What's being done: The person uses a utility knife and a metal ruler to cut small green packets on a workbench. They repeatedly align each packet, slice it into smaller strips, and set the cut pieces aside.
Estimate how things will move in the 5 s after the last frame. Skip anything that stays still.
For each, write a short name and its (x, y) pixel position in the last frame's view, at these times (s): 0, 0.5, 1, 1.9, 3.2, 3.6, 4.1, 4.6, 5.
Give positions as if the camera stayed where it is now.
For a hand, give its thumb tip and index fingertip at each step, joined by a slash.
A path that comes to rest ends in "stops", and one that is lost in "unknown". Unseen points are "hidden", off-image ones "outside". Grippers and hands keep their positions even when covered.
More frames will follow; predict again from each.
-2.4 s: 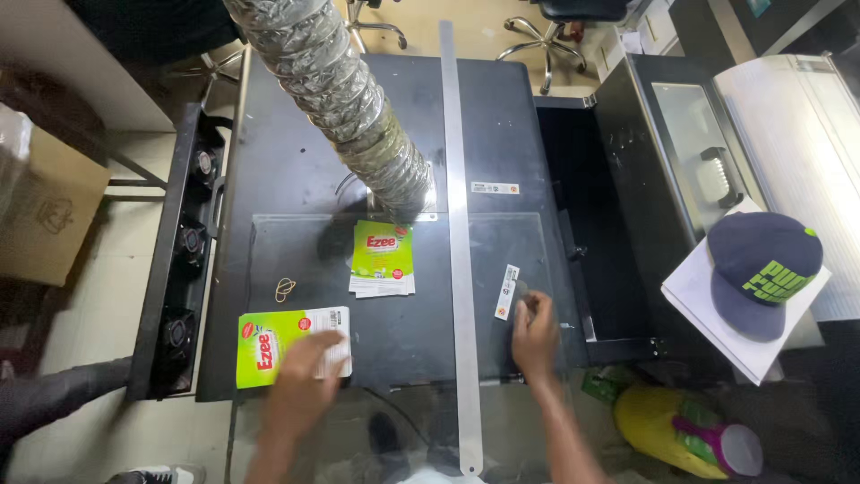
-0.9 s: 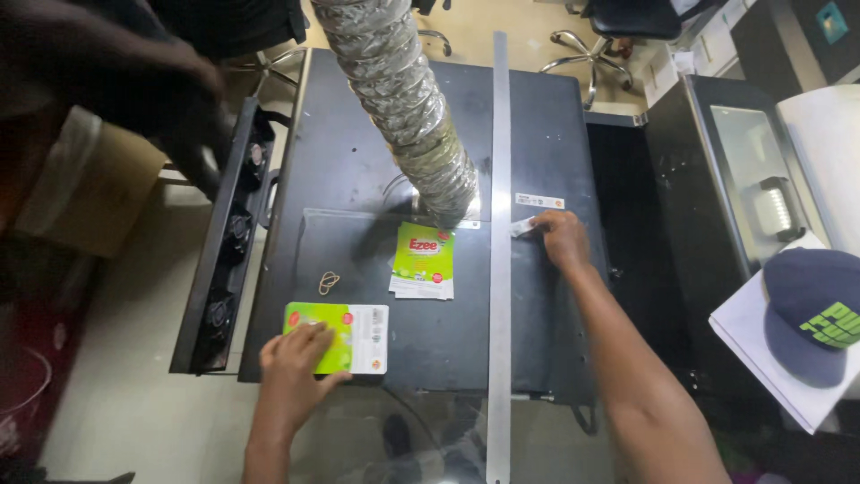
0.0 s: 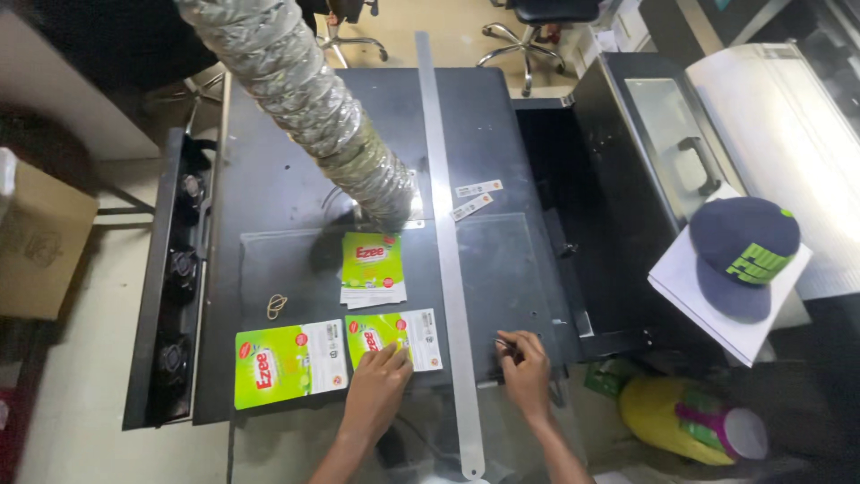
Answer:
green Ezee packet: (394, 342) (431, 314) (433, 314) stops
utility knife blade: (505, 347) (486, 356) (477, 370) (475, 373) stops
left hand: (402, 375)/(409, 363) (438, 349)/(449, 331) (390, 298)/(378, 270) (452, 329)/(449, 295) stops
right hand: (503, 346)/(497, 336) (486, 362)/(479, 333) (468, 365)/(470, 337) (469, 366)/(466, 342) stops

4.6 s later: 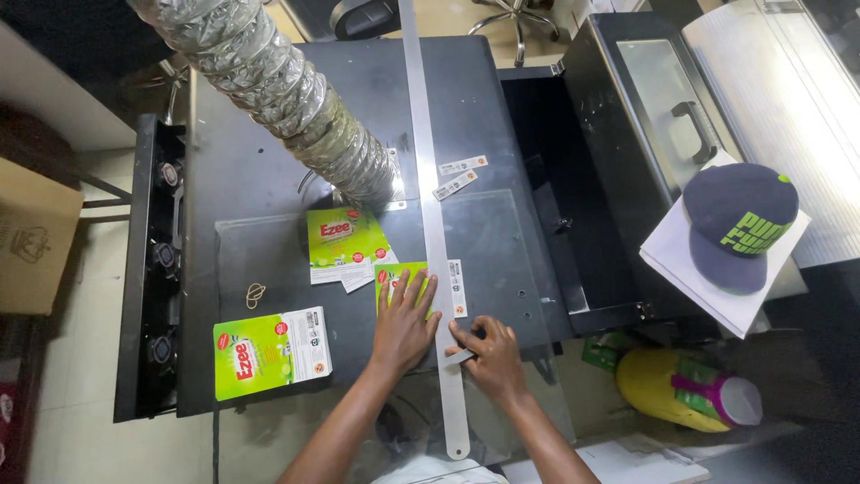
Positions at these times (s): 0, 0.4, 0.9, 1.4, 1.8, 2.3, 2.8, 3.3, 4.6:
utility knife blade: (458, 356) (458, 358) (457, 358) (460, 357) (460, 358) (482, 330) (456, 283) (451, 277) (450, 300)
left hand: (440, 313)/(436, 277) (440, 315)/(435, 278) (441, 315)/(436, 277) (448, 325)/(443, 279) (443, 332)/(442, 279) stops
right hand: (449, 352)/(448, 325) (450, 350)/(449, 325) (451, 351)/(450, 326) (450, 351)/(449, 325) (449, 352)/(448, 328) (483, 339)/(479, 316) (457, 282)/(454, 263) (446, 275)/(450, 260) (452, 317)/(448, 291)

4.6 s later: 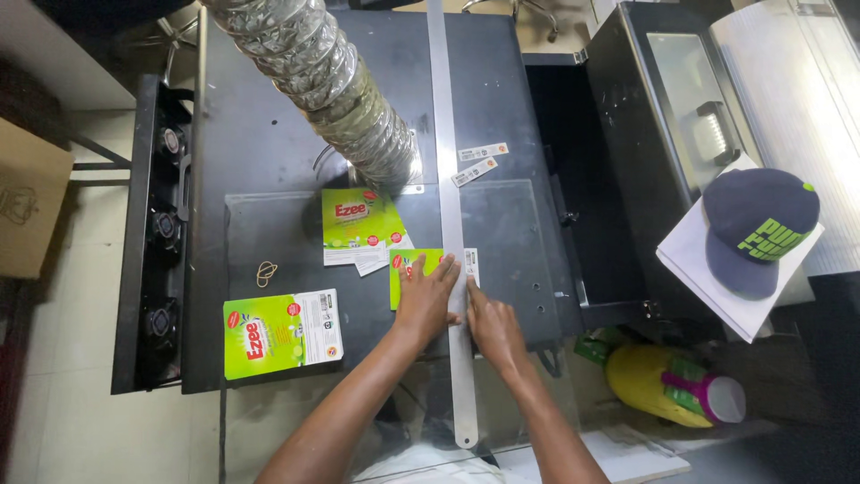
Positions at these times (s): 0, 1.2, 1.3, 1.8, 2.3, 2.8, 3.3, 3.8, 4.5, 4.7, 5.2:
green Ezee packet: (431, 280) (425, 279) (425, 280) (425, 279) (426, 280) (426, 279) (426, 279) (427, 278) (419, 292) (419, 297) (373, 233)
utility knife blade: (469, 290) (478, 304) (474, 298) (472, 299) (479, 343) (471, 293) (473, 323) (500, 308) (479, 310) (463, 323) (468, 323)
left hand: (458, 321)/(457, 266) (459, 320)/(456, 266) (459, 319)/(457, 266) (458, 321)/(455, 266) (460, 321)/(458, 262) (459, 320)/(457, 265) (460, 319)/(457, 265) (461, 321)/(459, 262) (425, 311)/(385, 291) (421, 315)/(387, 292) (339, 215)/(347, 203)
right hand: (471, 308)/(467, 282) (478, 314)/(482, 292) (474, 314)/(474, 291) (476, 314)/(472, 292) (481, 363)/(477, 334) (471, 310)/(472, 285) (477, 344)/(474, 315) (500, 326)/(499, 326) (477, 320)/(471, 316) (466, 339)/(463, 337) (470, 337)/(464, 335)

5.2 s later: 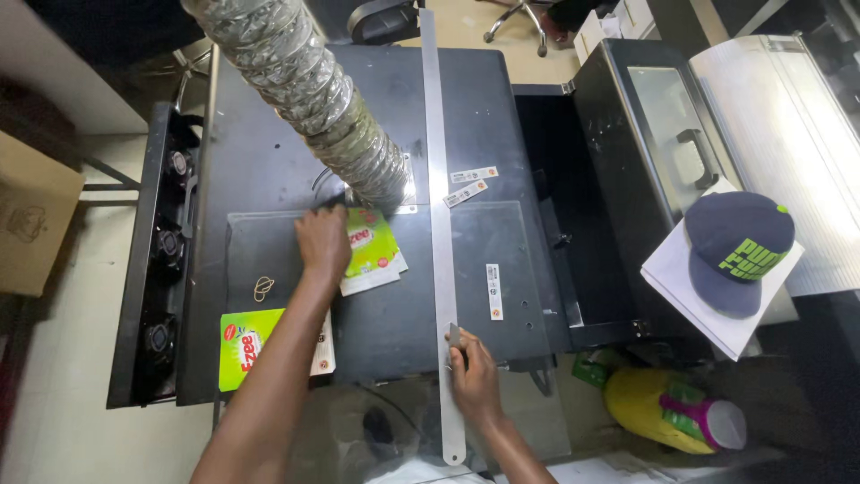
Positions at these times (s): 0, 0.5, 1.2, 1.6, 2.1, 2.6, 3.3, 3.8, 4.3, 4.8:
green Ezee packet: (273, 348) (273, 348) (273, 348) (273, 348) (273, 348) (275, 346) (378, 333) (405, 313) (395, 315) (401, 312)
white printed strip: (494, 292) (494, 292) (493, 261) (475, 184) (470, 176) stops
utility knife blade: (454, 336) (449, 356) (434, 365) (432, 362) (434, 360) (435, 357) (444, 354) stops
left hand: (332, 231)/(340, 220) (500, 296)/(494, 260) (499, 271)/(495, 244) (484, 197)/(469, 193) (411, 236)/(408, 222) (254, 405)/(273, 375) (400, 382)/(397, 350) (431, 340)/(431, 303) (428, 329)/(433, 296) (406, 294)/(399, 258)
right hand: (456, 350)/(451, 349) (451, 364)/(446, 362) (443, 372)/(442, 371) stops

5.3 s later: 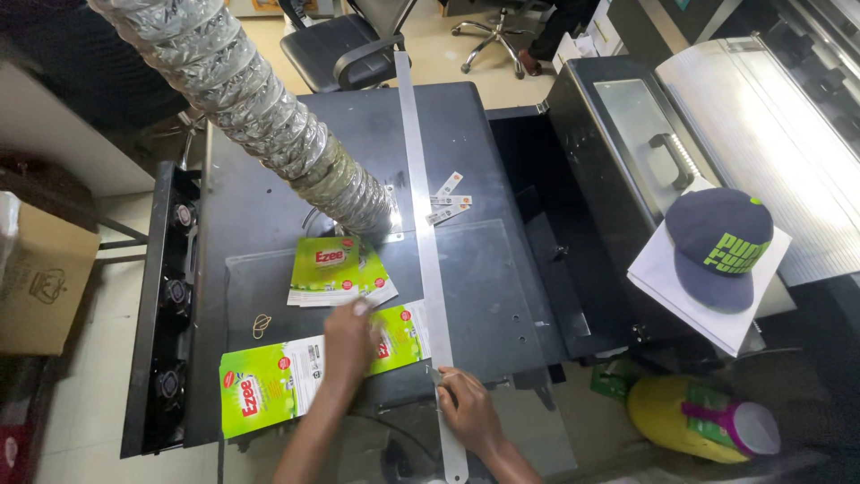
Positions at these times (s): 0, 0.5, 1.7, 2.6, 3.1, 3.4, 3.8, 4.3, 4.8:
green Ezee packet: (388, 337) (414, 326) (417, 320) stops
utility knife blade: (435, 375) (436, 378) (436, 377) (435, 377) (435, 377) (434, 376) (438, 375) (437, 375) (466, 328)
left hand: (380, 322)/(376, 306) (422, 341)/(425, 319) (429, 343)/(429, 311) (428, 342)/(429, 310) (427, 344)/(432, 312) (434, 343)/(432, 313) (445, 357)/(432, 314) (439, 358)/(434, 307) (439, 367)/(432, 306)
right hand: (441, 390)/(439, 392) (440, 389)/(440, 390) (440, 387)/(439, 391) (441, 387)/(441, 391) (440, 387)/(441, 389) (441, 387)/(440, 390) (442, 387)/(441, 387) (444, 389)/(442, 389) (465, 346)/(469, 322)

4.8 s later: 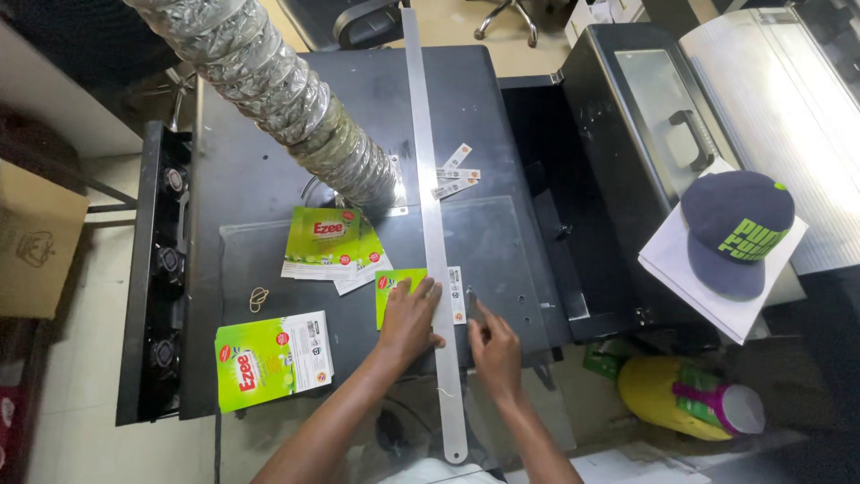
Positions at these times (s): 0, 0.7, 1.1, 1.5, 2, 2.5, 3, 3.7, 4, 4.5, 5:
utility knife blade: (473, 308) (449, 280) (450, 285) (450, 288) (455, 297) (462, 283) (463, 284) (464, 283) (464, 282) (465, 285) (479, 288)
right hand: (471, 326)/(476, 302) (450, 283)/(450, 264) (453, 292)/(450, 271) (451, 295)/(450, 276) (457, 316)/(465, 285) (464, 301)/(469, 271) (466, 304)/(474, 273) (465, 302)/(471, 271) (466, 301)/(470, 271) (466, 300)/(472, 279) (480, 299)/(478, 296)

